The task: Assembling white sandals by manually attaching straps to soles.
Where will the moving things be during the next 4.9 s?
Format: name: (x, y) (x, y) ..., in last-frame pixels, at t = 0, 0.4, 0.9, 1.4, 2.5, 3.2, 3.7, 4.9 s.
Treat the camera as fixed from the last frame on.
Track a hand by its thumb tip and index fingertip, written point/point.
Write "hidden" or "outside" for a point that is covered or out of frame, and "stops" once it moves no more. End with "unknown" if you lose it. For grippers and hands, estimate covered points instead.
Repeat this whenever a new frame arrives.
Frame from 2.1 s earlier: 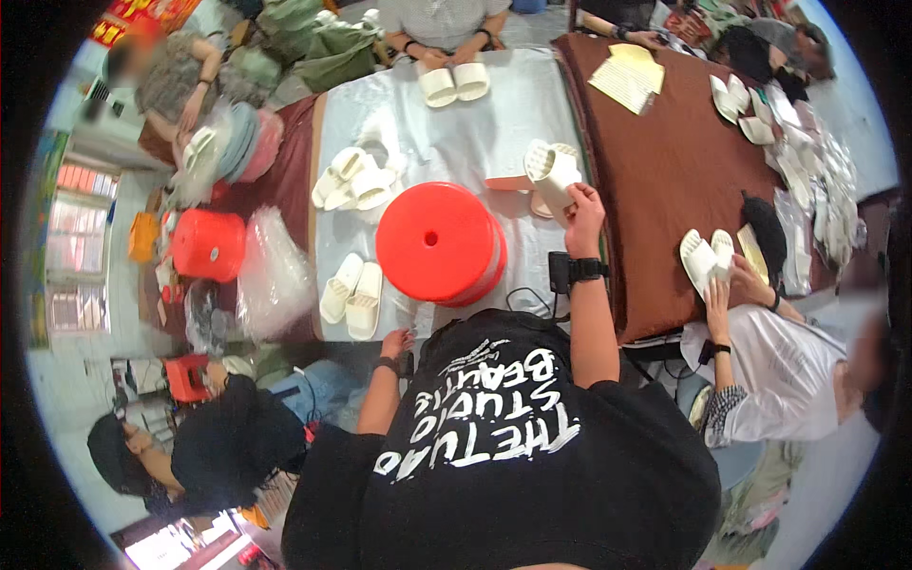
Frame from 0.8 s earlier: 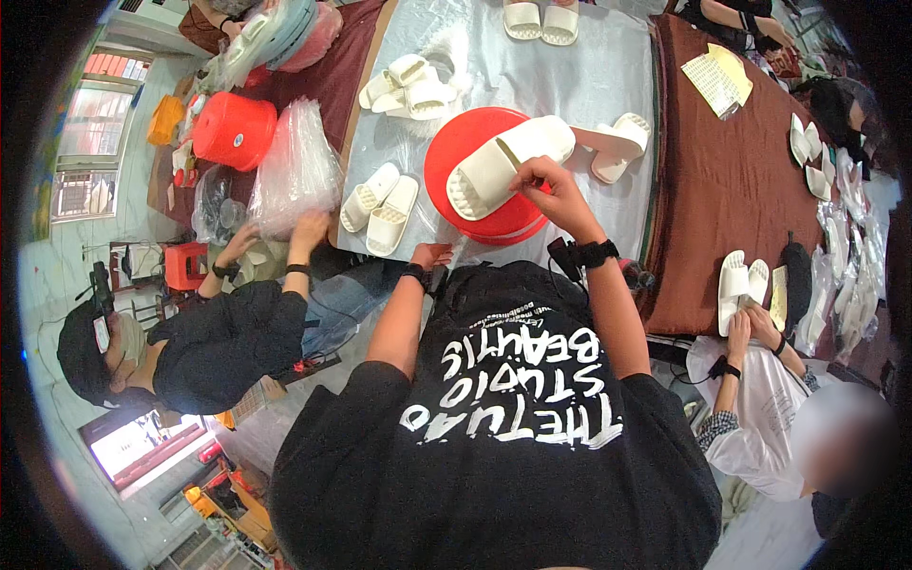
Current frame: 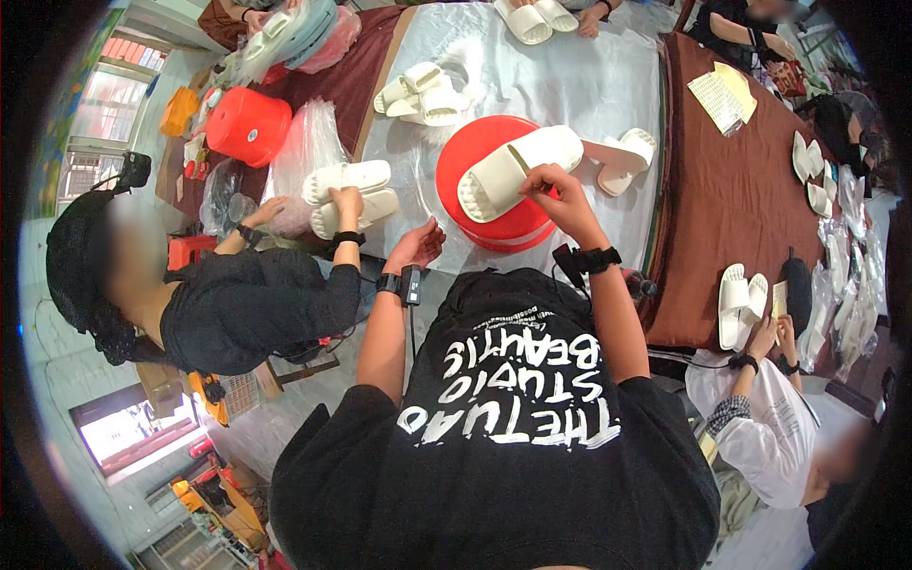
white slide sandal: (512, 180) (509, 176) (509, 176) (509, 176) (519, 169) (499, 177) (458, 159) (474, 153)
white slide sandal: (529, 167) (526, 164) (526, 164) (526, 164) (541, 152) (543, 158) (565, 151) (524, 188)
thin plastic string tie: (430, 217) (443, 221) (456, 205) hidden hidden hidden hidden hidden
left hand: (433, 219)/(436, 230) (426, 211)/(433, 213) (440, 203)/(449, 204) (409, 187)/(413, 191) (483, 162)/(485, 163) (508, 202)/(483, 161) (462, 196)/(420, 172) (496, 202)/(446, 165)
right hand: (533, 194)/(527, 192) (479, 209)/(479, 190) (465, 211)/(467, 204) (565, 172)/(565, 172) (560, 159)/(586, 130) (535, 169)/(565, 133) (572, 158)/(604, 149) (517, 193)/(535, 176)

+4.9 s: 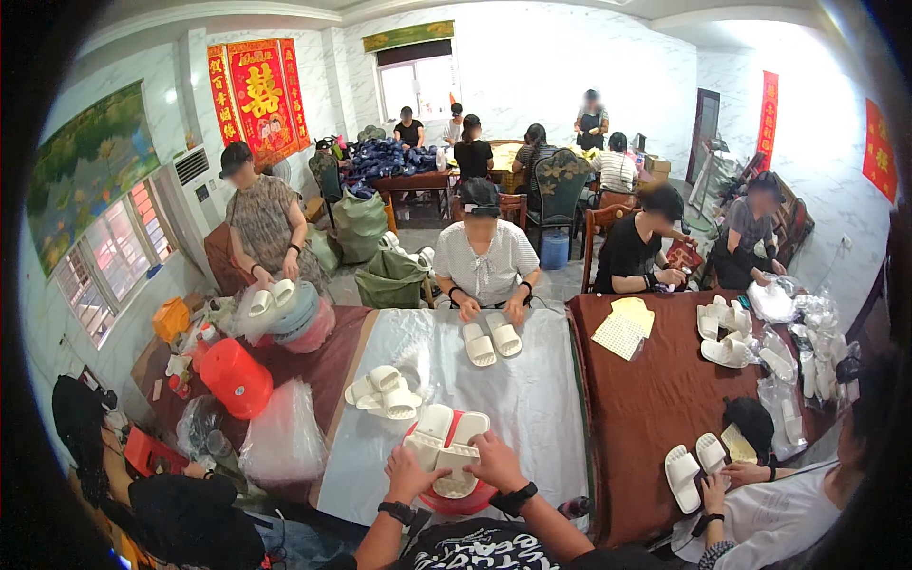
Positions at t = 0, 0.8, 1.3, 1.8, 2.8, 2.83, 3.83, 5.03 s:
white slide sandal: (462, 453) (443, 460) (443, 460) (443, 460) (443, 460) (443, 460) (443, 460) (437, 465)
thin plastic string tie: hidden hidden (430, 455) (425, 437) (431, 445) (432, 446) (439, 455) (433, 468)
left hand: (449, 473)/(407, 447) (410, 442)/(403, 427) (413, 436)/(433, 433) (389, 447)/(388, 442) (389, 452)/(386, 452) (387, 452)/(384, 453) (420, 485)/(414, 473) (424, 485)/(416, 471)
right hand: (464, 464)/(476, 449) (442, 477)/(444, 459) (432, 477)/(428, 470) (463, 431)/(463, 431) (476, 438)/(476, 437) (480, 438)/(480, 438) (467, 434)/(467, 431) (454, 448)/(454, 447)

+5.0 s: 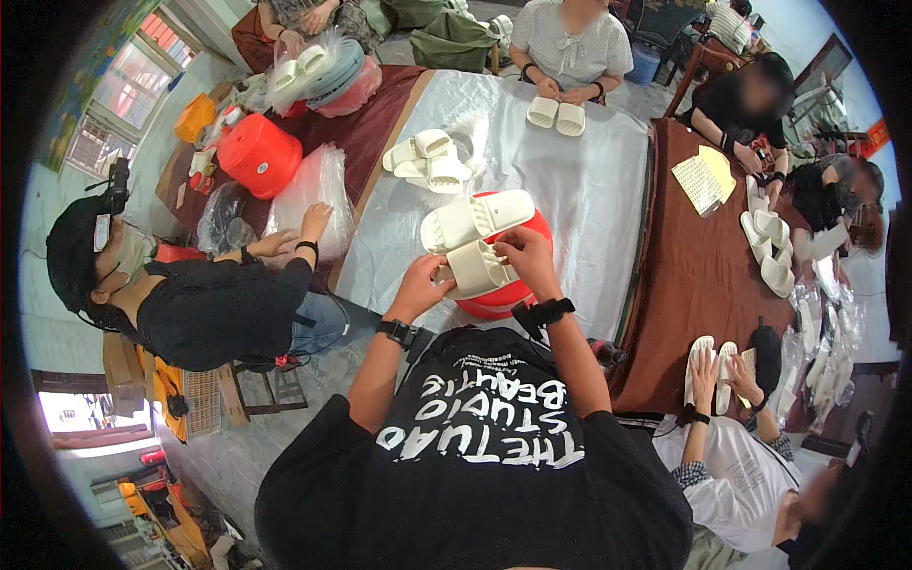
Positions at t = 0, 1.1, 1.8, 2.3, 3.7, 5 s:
white slide sandal: (480, 266) (501, 266) stops
thin plastic string tie: (470, 262) (463, 251) (462, 245) (462, 247) (465, 247) (469, 252)
left hand: (456, 282)/(450, 263) (451, 251)/(451, 228) (454, 246)/(458, 242) (457, 247)/(460, 241) (458, 254)/(464, 245) (461, 255)/(463, 250)
right hand: (500, 243)/(500, 242) (468, 252)/(467, 253) (469, 251)/(467, 255) (467, 254)/(468, 258) (470, 250)/(473, 262) (472, 252)/(475, 264)

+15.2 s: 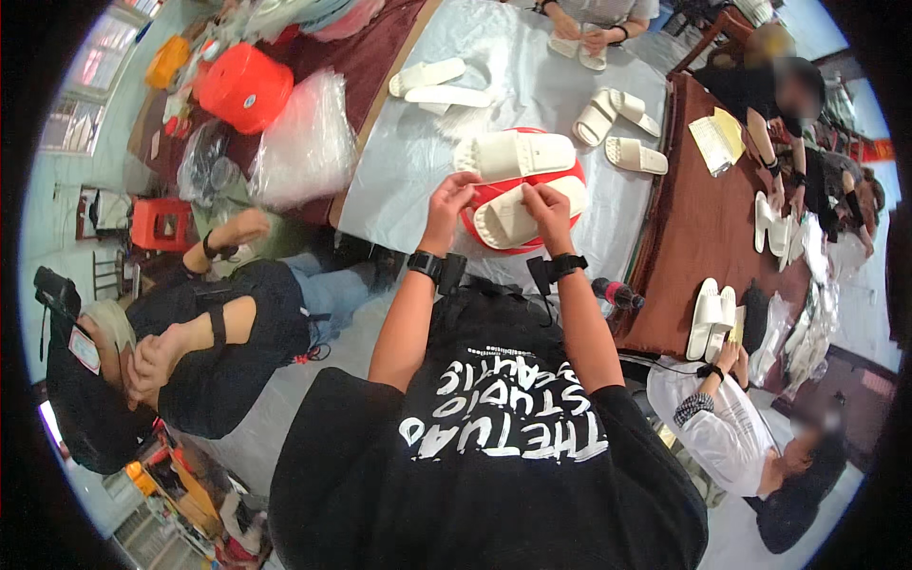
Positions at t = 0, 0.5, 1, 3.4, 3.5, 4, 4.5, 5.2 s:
white slide sandal: (516, 154) (516, 154) (516, 154) (379, 166) stops
white slide sandal: (527, 212) (527, 212) (521, 214) (374, 197) stops
thin plastic string tie: (499, 182) (516, 189) (517, 183) hidden hidden hidden hidden hidden
left hand: (474, 189)/(480, 181) (444, 265)/(446, 261) (445, 242)/(449, 247) (397, 291)/(402, 293) (399, 284)/(403, 286) (413, 283)/(412, 285) (396, 287)/(397, 296) (398, 283)/(402, 287)
right hand: (525, 186)/(523, 204) (531, 184)/(530, 202) (521, 190)/(524, 181) (405, 128)/(397, 131) (497, 98)/(480, 95) (592, 175)/(587, 178) (579, 154)/(599, 136) (597, 224)/(614, 218)

